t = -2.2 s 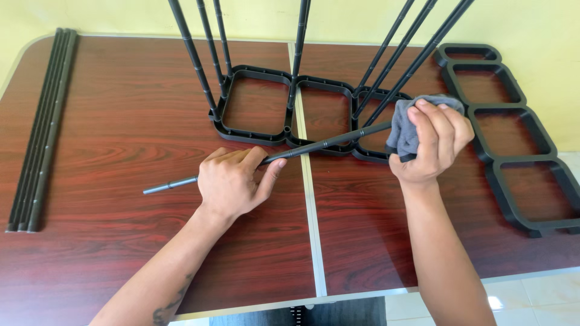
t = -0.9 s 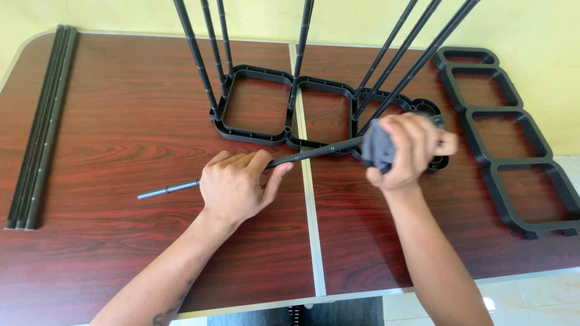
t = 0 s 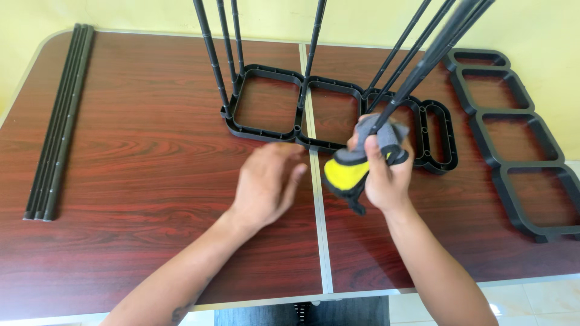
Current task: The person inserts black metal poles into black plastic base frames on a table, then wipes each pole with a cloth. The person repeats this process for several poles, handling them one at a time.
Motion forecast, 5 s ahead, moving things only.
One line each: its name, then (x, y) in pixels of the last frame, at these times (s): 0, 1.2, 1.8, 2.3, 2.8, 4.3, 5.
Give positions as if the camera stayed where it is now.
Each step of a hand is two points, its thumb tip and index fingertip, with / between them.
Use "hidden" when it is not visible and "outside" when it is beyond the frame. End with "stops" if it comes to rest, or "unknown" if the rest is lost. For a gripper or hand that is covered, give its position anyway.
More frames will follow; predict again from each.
black metal pole: (403, 93) (412, 128) (415, 124) (403, 92) (414, 101) (427, 116) (428, 121)
grey and yellow cloth: (362, 158) (329, 175) (356, 167) (332, 162) (336, 166) (355, 161) (363, 160)
left hand: (301, 165)/(299, 146) (310, 163)/(304, 162) (296, 158)/(292, 151) (295, 167)/(298, 152) (310, 177)/(308, 167) (302, 165)/(300, 153) (305, 164)/(293, 163)
right hand: (368, 141)/(362, 124) (327, 158)/(324, 142) (366, 135)/(362, 128) (364, 151)/(334, 125) (346, 146)/(343, 137) (368, 134)/(364, 132) (379, 131)/(377, 131)

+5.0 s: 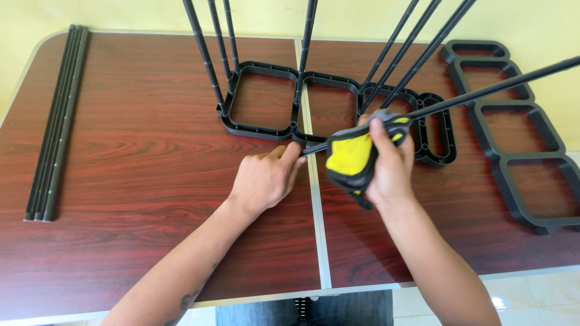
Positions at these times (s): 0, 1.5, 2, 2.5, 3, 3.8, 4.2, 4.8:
black metal pole: (426, 110) (415, 106) (411, 110) (414, 111) (388, 119) (357, 134) (339, 131) (320, 117)
grey and yellow cloth: (361, 152) (371, 148) (359, 149) (328, 173) (381, 140) (370, 150) (421, 128) (406, 134)
left hand: (302, 158)/(290, 158) (292, 164)/(278, 185) (293, 160)/(285, 166) (302, 175)/(301, 158) (289, 150)/(278, 149) (296, 153)/(292, 142) (285, 149)/(280, 139) (275, 138)/(265, 141)
right hand: (376, 123)/(374, 123) (388, 118)/(383, 115) (375, 121)/(370, 121) (331, 146)/(328, 145) (401, 109)/(396, 106) (388, 118)/(380, 118) (459, 98)/(446, 98) (399, 142)/(422, 122)

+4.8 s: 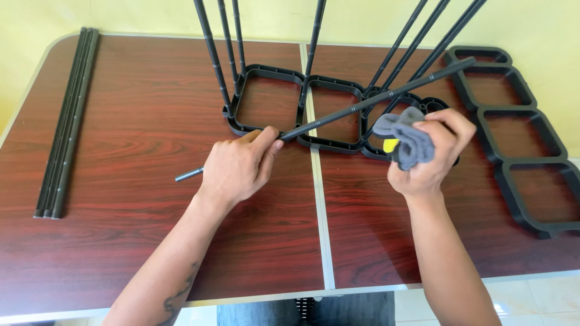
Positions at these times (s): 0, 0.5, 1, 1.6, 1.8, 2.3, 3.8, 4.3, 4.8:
black metal pole: (322, 121) (323, 144) (326, 145) (316, 149) (311, 148) (307, 150) (318, 144) (319, 155) (318, 153)
grey and yellow cloth: (406, 139) (365, 134) (383, 124) (387, 123) (408, 116) (372, 131) (405, 124) (401, 126) (372, 135)
left hand: (278, 141)/(268, 144) (292, 159)/(283, 155) (293, 158)/(287, 163) (287, 157)/(277, 170) (279, 155)/(263, 168) (284, 157)/(268, 167) (241, 132)/(228, 93) (306, 166)/(298, 158) (276, 139)/(272, 164)
right hand: (399, 147)/(422, 127) (351, 128)/(356, 120) (377, 112)/(390, 101) (389, 111)/(391, 109) (411, 107)/(416, 104) (366, 126)/(374, 121) (401, 115)/(408, 114) (397, 117)/(401, 113) (360, 126)/(372, 121)

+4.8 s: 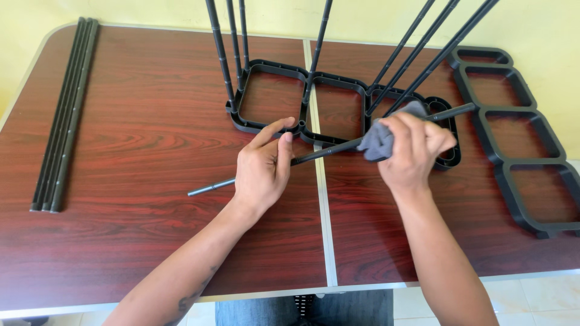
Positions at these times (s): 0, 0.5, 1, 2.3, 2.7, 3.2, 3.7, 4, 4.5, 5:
black metal pole: (331, 150) (323, 152) (317, 151) (297, 154) (262, 161) (442, 121) (430, 101) (444, 113) (435, 108) (430, 108)
grey and yellow cloth: (385, 134) (378, 139) (422, 125) (406, 131) (343, 160) (370, 156) (363, 166) (409, 149) (354, 172) (354, 178)
left hand: (290, 135)/(285, 160) (302, 150)/(296, 156) (306, 156)/(297, 153) (306, 154)/(293, 148) (303, 148)/(306, 148) (317, 164)/(321, 142) (335, 175)/(330, 173) (332, 176)/(323, 178) (328, 173)/(322, 174) (324, 178)/(329, 195)
right hand: (373, 125)/(386, 120) (373, 130)/(379, 127) (419, 115)/(427, 113) (400, 118)/(413, 113) (335, 152)/(346, 141) (372, 139)/(377, 132) (368, 141)/(364, 134) (427, 120)/(421, 115) (356, 148)/(355, 143) (357, 154)/(354, 149)

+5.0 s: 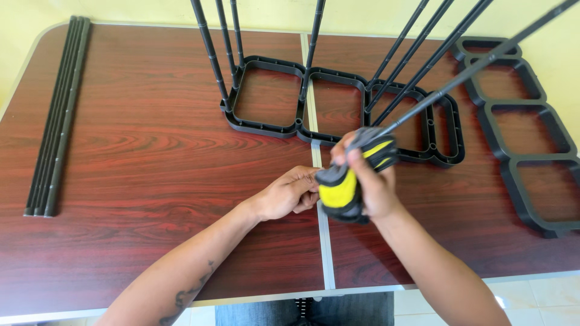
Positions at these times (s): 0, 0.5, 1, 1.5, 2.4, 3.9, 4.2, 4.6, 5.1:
black metal pole: (426, 101) (434, 110) (429, 91) (432, 110) (431, 111) (419, 81) (420, 81) (421, 82) (423, 89)
grey and yellow cloth: (350, 176) (396, 147) (339, 170) (393, 144) (383, 145) (355, 147) (356, 146) (351, 155) (346, 164)
left hand: (319, 176)/(325, 192) (318, 174)/(310, 185) (315, 177)/(312, 169) (318, 166)/(307, 172) (317, 164)/(310, 161) (317, 164)/(328, 180) (321, 167)/(332, 183) (323, 169)/(331, 184) (320, 171)/(326, 186)
right hand: (352, 151)/(349, 145) (406, 121)/(401, 116) (339, 148)/(340, 142) (408, 117)/(400, 113) (396, 117)/(392, 117) (321, 166)/(335, 139) (329, 156)/(344, 138) (338, 154)/(345, 152) (330, 167)/(325, 160)

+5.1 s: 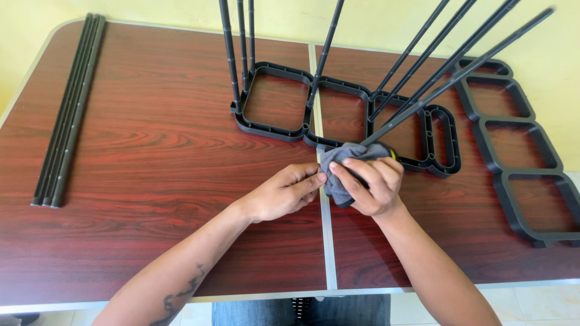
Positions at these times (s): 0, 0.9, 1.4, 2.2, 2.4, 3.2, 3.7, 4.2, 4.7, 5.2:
grey and yellow cloth: (350, 169) (352, 164) (347, 165) (376, 152) (345, 168) (357, 162) (349, 166) (355, 164) (347, 165) (349, 164)
left hand: (324, 175)/(328, 190) (322, 173)/(327, 185) (320, 172)/(330, 176) (321, 175)/(315, 188) (321, 174)/(321, 179) (323, 177)/(318, 179) (323, 179)/(313, 177) (322, 177)/(314, 180) (315, 170)/(313, 184) (316, 170)/(316, 188)
right hand: (333, 172)/(329, 164) (334, 169)/(331, 162) (333, 169)/(330, 162) (357, 145)/(365, 138) (324, 172)/(330, 162) (337, 162)/(345, 154) (328, 168)/(335, 159) (334, 164)/(341, 155) (331, 166)/(334, 157) (329, 164)/(335, 155)

